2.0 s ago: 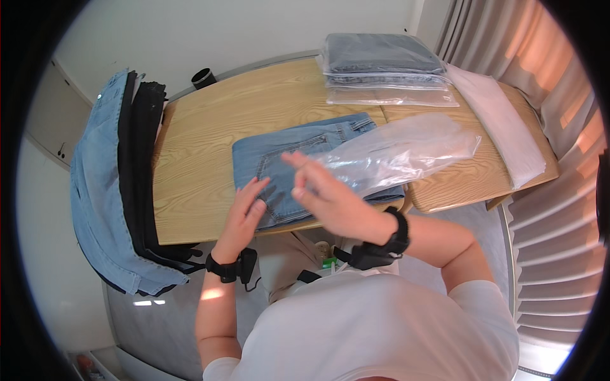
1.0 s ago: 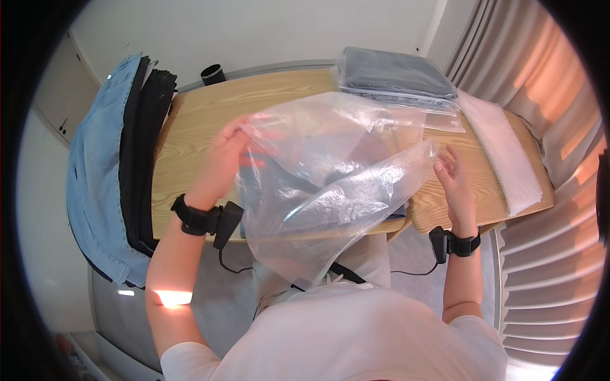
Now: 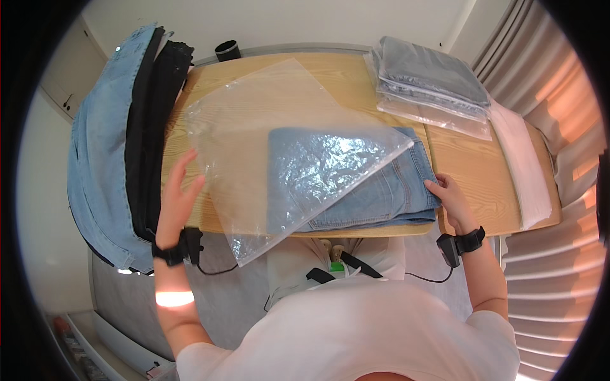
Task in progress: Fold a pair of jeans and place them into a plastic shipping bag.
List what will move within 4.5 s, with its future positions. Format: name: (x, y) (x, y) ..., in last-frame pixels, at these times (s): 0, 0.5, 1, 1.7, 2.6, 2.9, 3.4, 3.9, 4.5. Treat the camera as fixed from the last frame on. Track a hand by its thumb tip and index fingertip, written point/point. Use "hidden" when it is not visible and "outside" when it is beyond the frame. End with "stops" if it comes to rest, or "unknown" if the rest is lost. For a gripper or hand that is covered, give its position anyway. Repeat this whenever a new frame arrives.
folded blue jeans: (353, 178) (359, 184) (450, 202) (427, 191) (308, 198) (309, 188) (341, 172) stops
left hand: (201, 179)/(195, 154) (283, 252)/(283, 247) (391, 231)/(386, 208) (362, 210)/(355, 181) (243, 245)/(237, 229) (284, 223)/(260, 195) (353, 236)/(347, 175) (351, 234)/(351, 181) (373, 225)/(383, 189)
right hand: (429, 180)/(434, 173) (428, 194)/(418, 190) (502, 238)/(495, 229) (502, 214)/(493, 196) (332, 220)/(322, 204) (330, 225)/(321, 207) (354, 221)/(347, 191) (383, 173)/(370, 182) (364, 175)/(359, 176)

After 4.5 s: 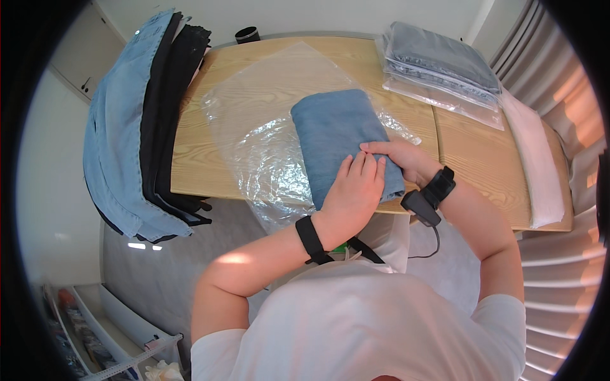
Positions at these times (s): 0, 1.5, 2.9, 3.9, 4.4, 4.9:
folded blue jeans: (343, 141) (459, 161) (453, 169) (352, 190) (340, 153) (288, 103)
clear plastic bag: (276, 119) (301, 134) (304, 132) (277, 101) (276, 96) (266, 108)
left hand: (372, 197)/(381, 160) (306, 215)/(303, 208) (311, 190)/(309, 189) (278, 163)/(305, 107) (308, 156)/(348, 113) (303, 171)/(344, 125)
right hand: (364, 145)/(360, 149) (485, 188)/(482, 174) (475, 196)/(475, 183) (384, 218)/(389, 192) (340, 149)/(353, 137) (285, 106)/(307, 107)

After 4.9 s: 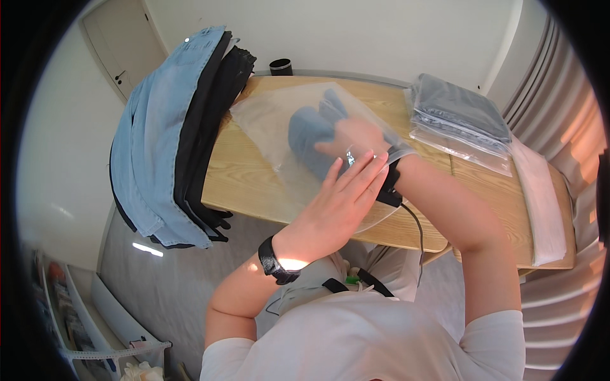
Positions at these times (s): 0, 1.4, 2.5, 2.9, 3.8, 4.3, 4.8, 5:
folded blue jeans: (324, 141) (328, 176) (318, 148) (320, 102) (328, 157) (328, 157) (328, 154) (334, 166)
clear plastic bag: (315, 143) (324, 168) (311, 98) (315, 61) (334, 214) (339, 199) (340, 186) (335, 191)
left hand: (345, 201)/(384, 167) (293, 247)/(291, 262) unknown
right hand: (327, 144)/(345, 146) (414, 162)/(414, 175) unknown

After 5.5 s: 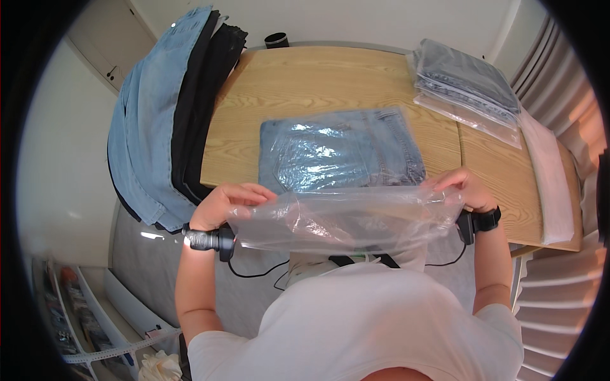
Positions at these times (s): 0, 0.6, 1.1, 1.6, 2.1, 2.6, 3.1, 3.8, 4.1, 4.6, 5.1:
folded blue jeans: (338, 154) (350, 166) stops
clear plastic bag: (343, 181) (342, 157) (351, 165) (355, 168) (350, 164) stops
left hand: (252, 211)/(266, 189) (238, 186)/(250, 195) (257, 198)/(261, 213) (263, 200)/(263, 212) (328, 201)/(340, 163) (327, 205)/(339, 174) (325, 201)/(338, 172) (316, 197)/(334, 164) (318, 201)/(336, 169) (294, 182)/(311, 154) (321, 178)/(341, 147)
right hand: (443, 198)/(431, 186) (443, 166)/(435, 172) (452, 179)/(445, 192) (366, 200)/(365, 178) (383, 178)/(377, 152) (382, 184)/(376, 161) (382, 178)/(379, 157) (383, 188)/(368, 161) (386, 189)/(369, 164) (422, 170)/(406, 144) (394, 155)/(378, 140)

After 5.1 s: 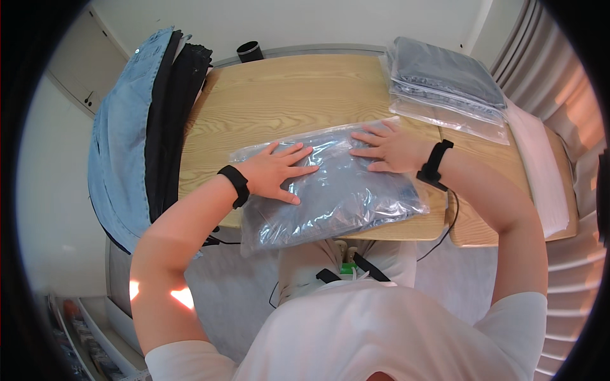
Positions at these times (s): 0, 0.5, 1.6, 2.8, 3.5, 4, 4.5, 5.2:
left hand: (296, 202)/(315, 167) (299, 200)/(314, 162) (283, 212)/(291, 181) (235, 193)/(229, 180) (219, 140)/(228, 155) (273, 184)/(273, 152) (313, 217)/(325, 183) (310, 214)/(322, 177)
right hand: (373, 168)/(354, 153) (375, 165)/(358, 145) (344, 196)/(342, 178) (415, 192)/(429, 156) (429, 139)/(424, 134) (390, 183)/(382, 155) (374, 197)/(357, 172) (371, 193)/(356, 166)

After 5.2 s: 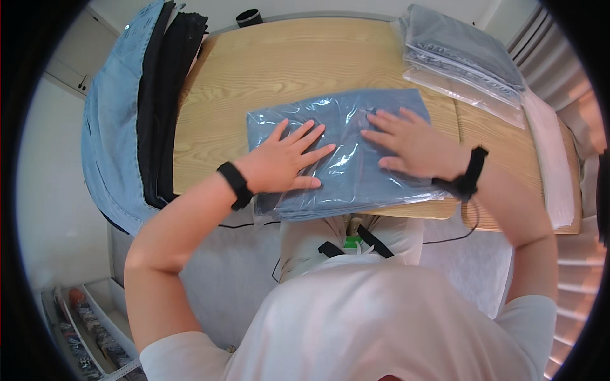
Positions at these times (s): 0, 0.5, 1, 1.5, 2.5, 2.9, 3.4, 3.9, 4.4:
folded blue jeans: (345, 154) (345, 154) (345, 154) (346, 152) (346, 154) (374, 136) (498, 7) (471, 37) (474, 38)
clear plastic bag: (345, 154) (345, 154) (345, 154) (346, 152) (346, 154) (374, 136) (498, 7) (471, 37) (474, 38)
left hand: (315, 187)/(328, 147) (308, 224)/(319, 185) (291, 221)/(292, 185) (250, 197)/(264, 204) (253, 201)/(260, 204) (203, 139)/(215, 131) outside (409, 28)/(400, 23) (389, 32)/(377, 36)
right hand: (382, 167)/(366, 136) (352, 197)/(347, 171) (399, 199)/(404, 159) (435, 186)/(439, 161) (392, 170)/(379, 162) (461, 126)/(439, 123) (537, 48)/(530, 47) (500, 62)/(499, 64) (493, 83)/(490, 84)

